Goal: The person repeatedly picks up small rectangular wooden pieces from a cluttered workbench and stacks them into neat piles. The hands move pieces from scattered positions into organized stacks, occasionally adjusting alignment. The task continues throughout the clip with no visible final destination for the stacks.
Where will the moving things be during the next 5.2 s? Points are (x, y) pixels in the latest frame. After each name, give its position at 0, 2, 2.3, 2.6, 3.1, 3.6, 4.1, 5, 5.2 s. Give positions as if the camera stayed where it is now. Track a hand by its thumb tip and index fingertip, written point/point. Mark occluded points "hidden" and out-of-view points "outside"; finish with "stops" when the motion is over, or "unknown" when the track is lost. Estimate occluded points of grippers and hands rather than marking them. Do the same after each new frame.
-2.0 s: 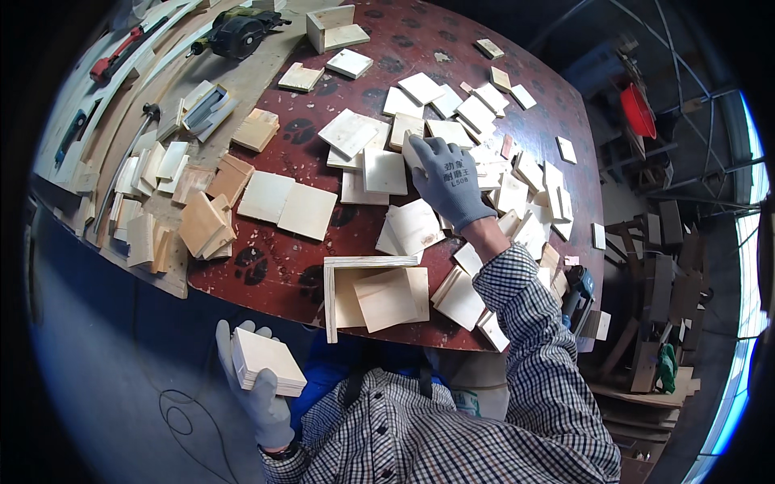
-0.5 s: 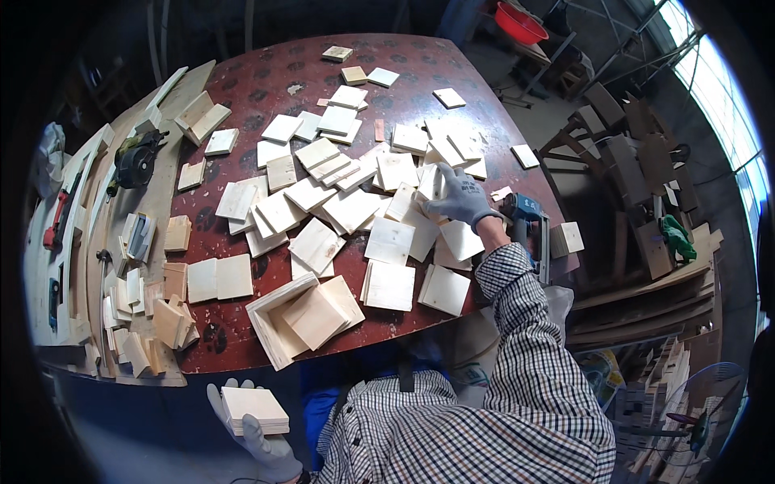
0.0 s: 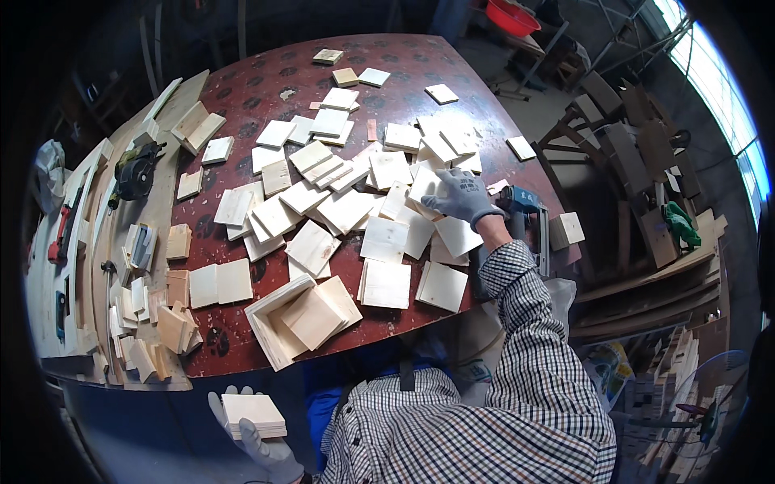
thin light wood square: hidden (445, 154) (445, 154) (445, 154) (450, 157) (457, 160) (465, 166) (450, 157) hidden
right hand: (424, 199)/(440, 174) (483, 158)/(481, 144) (464, 171)/(477, 161) (456, 148)/(469, 139) (432, 153)/(447, 144) (451, 149)/(450, 145) (472, 154)/(461, 152) (452, 172)/(447, 157) (429, 177)/(415, 158)

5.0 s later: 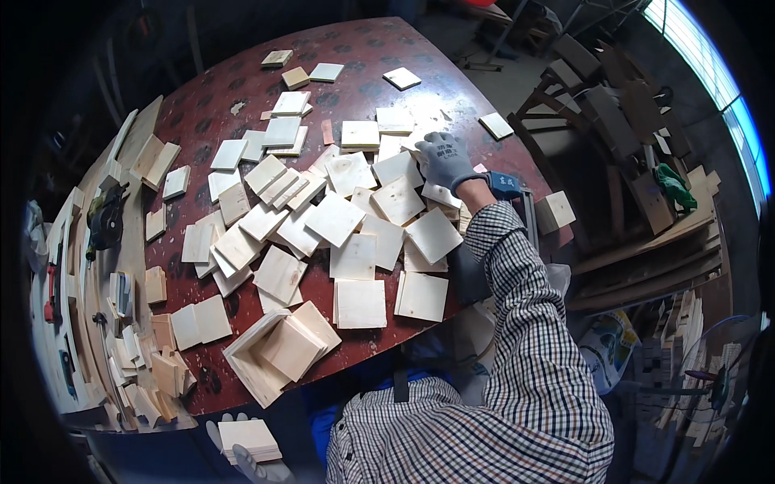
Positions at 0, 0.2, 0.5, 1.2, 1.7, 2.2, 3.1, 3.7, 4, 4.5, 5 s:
stack of plywood squares: (249, 440) (249, 442) (249, 448) (251, 444) (250, 447) (250, 449) (251, 462) (256, 463) (258, 464) (276, 457) (286, 459)
wood square with knot: (397, 201) (397, 201) (397, 201) (397, 201) (397, 201) (390, 193) (369, 196) (378, 175) (374, 200) (370, 340) (292, 446)
pale wood square: (397, 171) (397, 171) (399, 171) (416, 180) (422, 201) (422, 201) hidden hidden hidden hidden hidden
left hand: (236, 460)/(213, 431) (233, 458)/(215, 430) (230, 456)/(215, 427) (230, 455)/(215, 427) (230, 458)/(213, 431) (230, 460)/(214, 433) (237, 474)/(214, 447) unknown
right hand: (424, 163)/(417, 147) (399, 173)/(381, 154) (409, 166)/(402, 152) (418, 167)/(421, 166) (395, 193)/(383, 181) (400, 175)/(389, 166) (373, 194)/(375, 177) (391, 171)/(394, 161) (412, 201)/(416, 188) (397, 353)/(408, 334) (338, 454)/(309, 452)

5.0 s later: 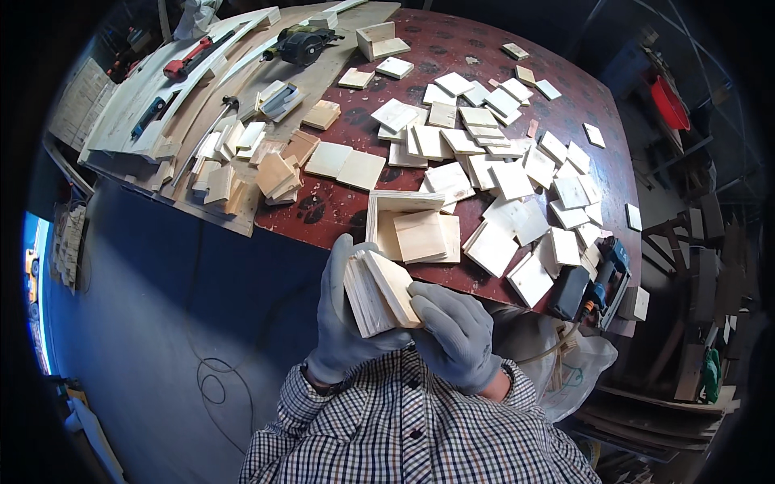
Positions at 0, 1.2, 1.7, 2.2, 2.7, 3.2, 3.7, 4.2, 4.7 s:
stack of plywood squares: (372, 296) (356, 304) (346, 305) (350, 303) (346, 306) (350, 302) (350, 302) (363, 304) (377, 303)
wood square with knot: (395, 288) (372, 294) (360, 297) (362, 296) (358, 299) (365, 295) (365, 294) (375, 296) (356, 295)
stack of pale wood squares: (490, 248) (490, 248) (484, 245) (483, 247) (489, 244) (510, 257) (492, 239) (487, 245) (494, 246)
left hand: (417, 342)/(342, 240) (390, 332)/(323, 253) (379, 334)/(311, 259) (385, 330)/(315, 258) (379, 331)/(310, 260) (385, 332)/(314, 257) (384, 332)/(314, 255) (400, 337)/(329, 252) (409, 331)/(347, 250)
right hand: (413, 331)/(415, 300) (433, 296)/(448, 256) (482, 272)/(502, 226) (481, 272)/(502, 229) (483, 269)/(512, 221) (481, 291)/(548, 219) (483, 270)/(517, 215) (486, 270)/(505, 225) (415, 304)/(403, 267)

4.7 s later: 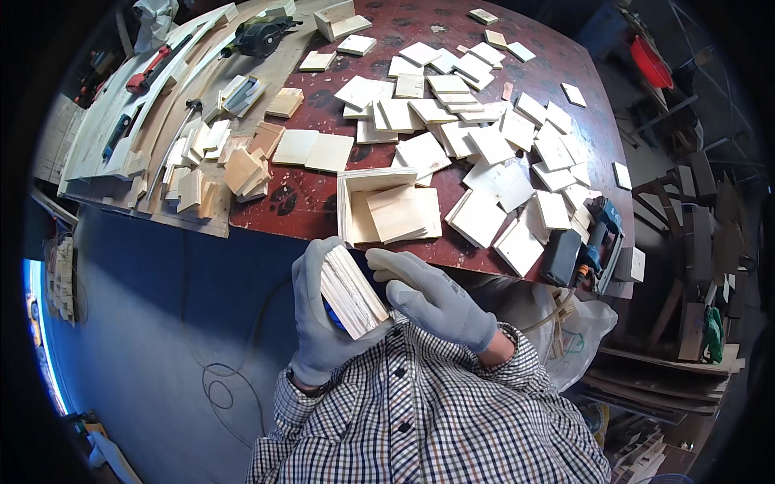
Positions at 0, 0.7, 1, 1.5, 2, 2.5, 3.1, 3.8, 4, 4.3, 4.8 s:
stack of plywood squares: (352, 293) (298, 295) (302, 296) (299, 297) (301, 292) (300, 296) (302, 291) (317, 291) (311, 295) (300, 306) (298, 306)
wood square with knot: (331, 286) (310, 287) (314, 287) (310, 288) (313, 283) (312, 287) (314, 282) hidden hidden hidden hidden
small stack of pale wood squares: (518, 247) (513, 241) (512, 237) (509, 242) (526, 244) (533, 240) (518, 251) stops
tan wooden block: (397, 213) (397, 213) (397, 213) (397, 213) (397, 213) (397, 213) (397, 213) (397, 213) (397, 213) (398, 213) (363, 212)
left hand: (391, 316)/(313, 242) (328, 312)/(254, 252) (331, 315)/(258, 252) (323, 313)/(257, 253) (325, 309)/(261, 249) (324, 312)/(258, 252) (345, 314)/(259, 253) (362, 309)/(271, 249) (353, 313)/(265, 257) (343, 320)/(253, 270) (339, 320)/(253, 276)
right hand: (393, 289)/(377, 250) (497, 250)/(531, 247) (490, 245)/(527, 239) (487, 253)/(526, 239) (502, 261)/(545, 233) (502, 267)/(558, 229) (506, 262)/(534, 237) (471, 235)/(501, 199) (429, 242)/(451, 203) (409, 242)/(430, 201) (386, 244)/(398, 198)

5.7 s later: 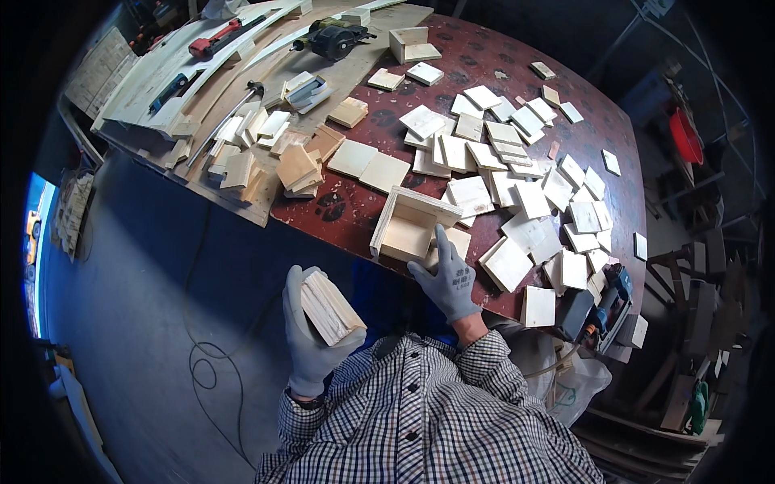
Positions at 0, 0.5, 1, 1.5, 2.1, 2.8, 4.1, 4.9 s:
stack of plywood squares: (331, 309) (339, 309) (349, 315) (350, 316) (353, 310) (363, 309) (387, 308) (405, 310)
left hand: (367, 332)/(295, 271) (382, 330)/(290, 266) (391, 340)/(304, 271) (395, 340)/(304, 270) (392, 329)/(307, 265) (399, 331)/(339, 264) (416, 332)/(384, 273) (424, 329)/(409, 271)
right hand: (412, 264)/(443, 224) (394, 310)/(400, 248) (368, 336)/(353, 280) (375, 333)/(353, 283) (375, 362)/(375, 271) (386, 325)/(387, 311) (400, 321)/(378, 281) (412, 323)/(383, 286)

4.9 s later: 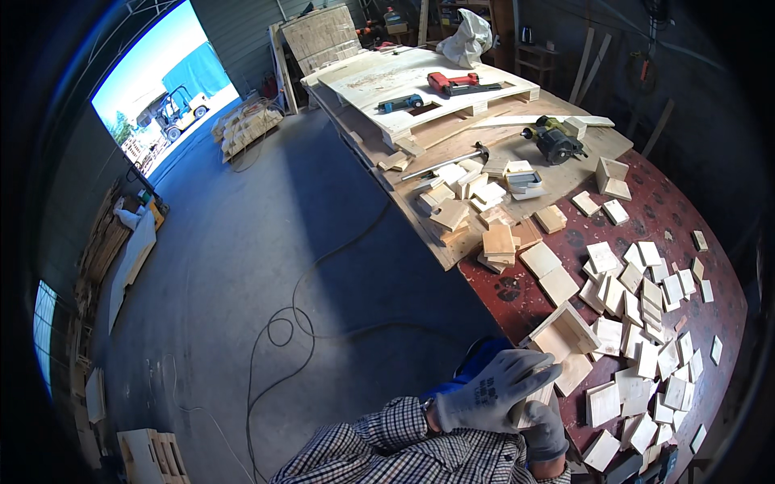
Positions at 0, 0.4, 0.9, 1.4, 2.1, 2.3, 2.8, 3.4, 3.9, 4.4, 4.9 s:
stack of plywood squares: (533, 393) (536, 391) (536, 389) (537, 391) (514, 377) (511, 378) (514, 385) (505, 367) (498, 369) (509, 371) (519, 375)
wood square with knot: hidden hidden hidden hidden (554, 386) (554, 381) (574, 385) (589, 388) (581, 378) (597, 377) (597, 377)
left hand: (533, 415)/(561, 365) (538, 418)/(555, 357) (528, 420)/(545, 348) (519, 418)/(542, 352) (514, 410)/(516, 339) (508, 410)/(511, 338) (507, 416)/(518, 344) (498, 398)/(498, 327) (492, 399)/(490, 328) (495, 395)/(508, 333) (498, 395)/(520, 343)
right hand: (534, 405)/(521, 369) (538, 402)/(522, 369) (545, 400)/(525, 364) (550, 402)/(528, 367) (544, 393)/(524, 361) (541, 395)/(524, 357) (540, 394)/(520, 361) (562, 402)/(608, 372) (560, 401)/(594, 357) (575, 378)/(599, 356) (526, 399)/(557, 368)

